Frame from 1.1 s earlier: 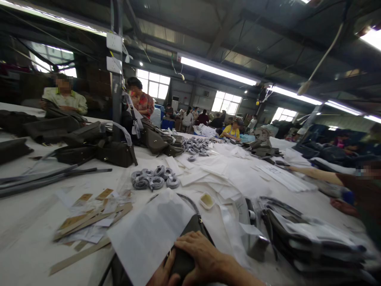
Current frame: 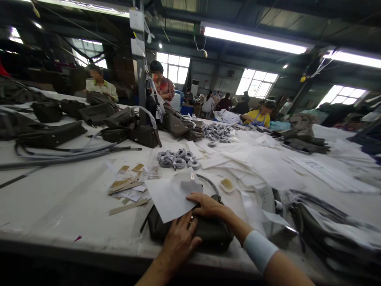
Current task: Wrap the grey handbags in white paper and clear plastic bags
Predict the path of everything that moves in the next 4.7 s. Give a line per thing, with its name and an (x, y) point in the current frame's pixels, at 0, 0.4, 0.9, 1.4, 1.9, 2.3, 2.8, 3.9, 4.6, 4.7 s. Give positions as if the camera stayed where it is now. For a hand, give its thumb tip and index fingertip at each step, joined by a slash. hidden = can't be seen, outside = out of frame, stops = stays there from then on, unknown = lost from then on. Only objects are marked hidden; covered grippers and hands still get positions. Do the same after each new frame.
white paper sheet: (174, 196) (180, 184) (188, 210) (191, 209) (193, 209) stops
left hand: (200, 236)/(197, 220) (201, 238)/(199, 220) (189, 240)/(193, 234) (184, 240)/(191, 232) (190, 223)/(198, 217) (187, 226)/(196, 219) (183, 229)/(195, 224) (187, 204)/(191, 205) (184, 197)/(185, 199) (185, 198)/(185, 202)
right hand: (195, 209)/(187, 198) (206, 194)/(200, 192) (201, 230)/(188, 219) (205, 231)/(191, 219) (204, 232)/(189, 219) (203, 234)/(190, 221) (197, 218)/(193, 216) (190, 222)/(190, 203) (196, 203)/(193, 201) (195, 203)/(192, 199)

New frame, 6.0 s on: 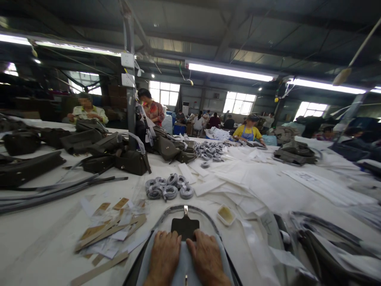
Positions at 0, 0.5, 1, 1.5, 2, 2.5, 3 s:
grey handbag: (185, 259) (185, 275) (186, 273) (185, 276) (183, 278) (182, 279) (185, 276)
white paper sheet: (185, 261) (184, 277) stops
left hand: (176, 236)/(177, 241) (179, 239)/(178, 239) (175, 248)/(184, 253) (183, 261)/(186, 276) outside outside outside
right hand: (191, 238)/(193, 236) (198, 232)/(199, 217) (190, 246)/(197, 252) (188, 256)/(194, 256) (188, 258)/(189, 257) outside/(181, 285) (186, 280)/(185, 283)

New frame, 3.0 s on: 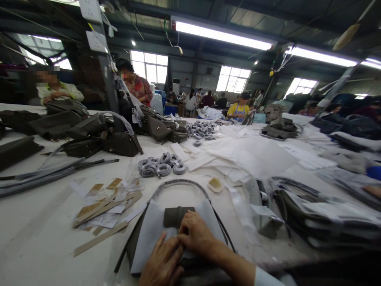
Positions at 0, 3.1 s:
left hand: (178, 262)/(185, 246) (184, 257)/(186, 240)
right hand: (180, 236)/(179, 239) (189, 177)/(182, 175)

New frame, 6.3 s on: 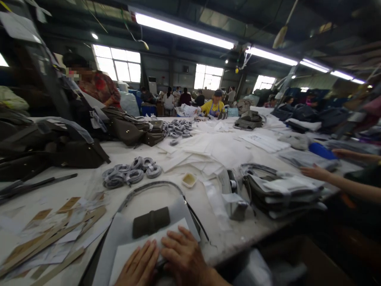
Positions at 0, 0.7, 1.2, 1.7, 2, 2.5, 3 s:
grey handbag: (152, 242) (152, 242) (152, 242) (152, 242) (152, 242) (152, 242) (152, 250)
folded white foam pad: (150, 249) (148, 254) (155, 250) (155, 250) (155, 250) (155, 250) (163, 243)
white foam roll: hidden hidden (294, 274) (294, 274) outside outside outside
left hand: (149, 267)/(161, 250) (151, 262)/(162, 244) (151, 263)/(161, 243) (150, 265)/(161, 242) (153, 264)/(162, 243) (148, 267)/(165, 242) (152, 259)/(164, 247)
right hand: (162, 267)/(160, 251) (179, 258)/(177, 252) unknown

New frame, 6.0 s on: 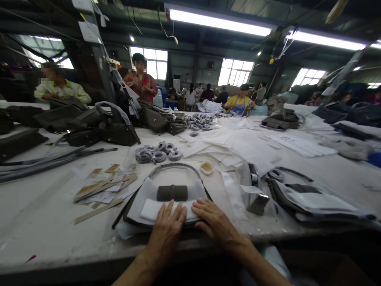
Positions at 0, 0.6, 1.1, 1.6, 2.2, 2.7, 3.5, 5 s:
grey handbag: (170, 207) (170, 207) (170, 207) (170, 207) (170, 207) (170, 207) (153, 200) (154, 176)
white paper sheet: (168, 202) (168, 202) (168, 202) (168, 202) (168, 202) (168, 202) (147, 197) (152, 165)
folded white foam pad: (171, 211) (169, 212) (170, 210) (170, 210) (170, 210) (170, 210) (148, 197) (149, 168)
white foam roll: hidden hidden hidden hidden hidden hidden (180, 188) (156, 178)
clear plastic wrap strip: (233, 191) (233, 191) (233, 191) (237, 182) (231, 269) (225, 264) (217, 255) (185, 200)
left hand: (176, 219)/(185, 209) (181, 221)/(192, 209) (180, 220)/(192, 208) (180, 220)/(194, 208) (188, 224)/(194, 210) (182, 226)/(193, 206) (163, 200)/(164, 184) (152, 193)/(144, 175)
right hand: (199, 226)/(189, 210) (206, 225)/(190, 210) (231, 192)/(227, 187) (242, 173)/(247, 177) (224, 240)/(231, 243) unknown

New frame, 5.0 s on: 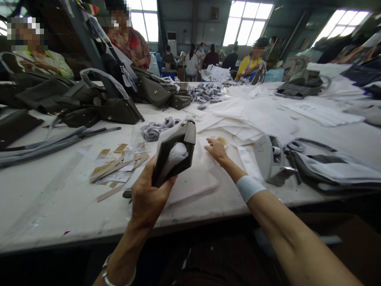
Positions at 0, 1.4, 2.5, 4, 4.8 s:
grey handbag: (170, 155) (183, 176) stops
white paper sheet: (165, 143) (182, 173) stops
folded white foam pad: (164, 146) (187, 179) stops
clear plastic wrap strip: (201, 175) (211, 232) (200, 144) (197, 148) (204, 156)
left hand: (172, 173)/(159, 154) (202, 189)/(208, 178) (206, 188)/(208, 177) (207, 190)/(211, 178) (206, 191)/(212, 180)
right hand: (203, 144)/(203, 141) (220, 231)/(214, 229) (199, 140)/(200, 136) (198, 148)/(202, 149) (203, 152)/(202, 153)

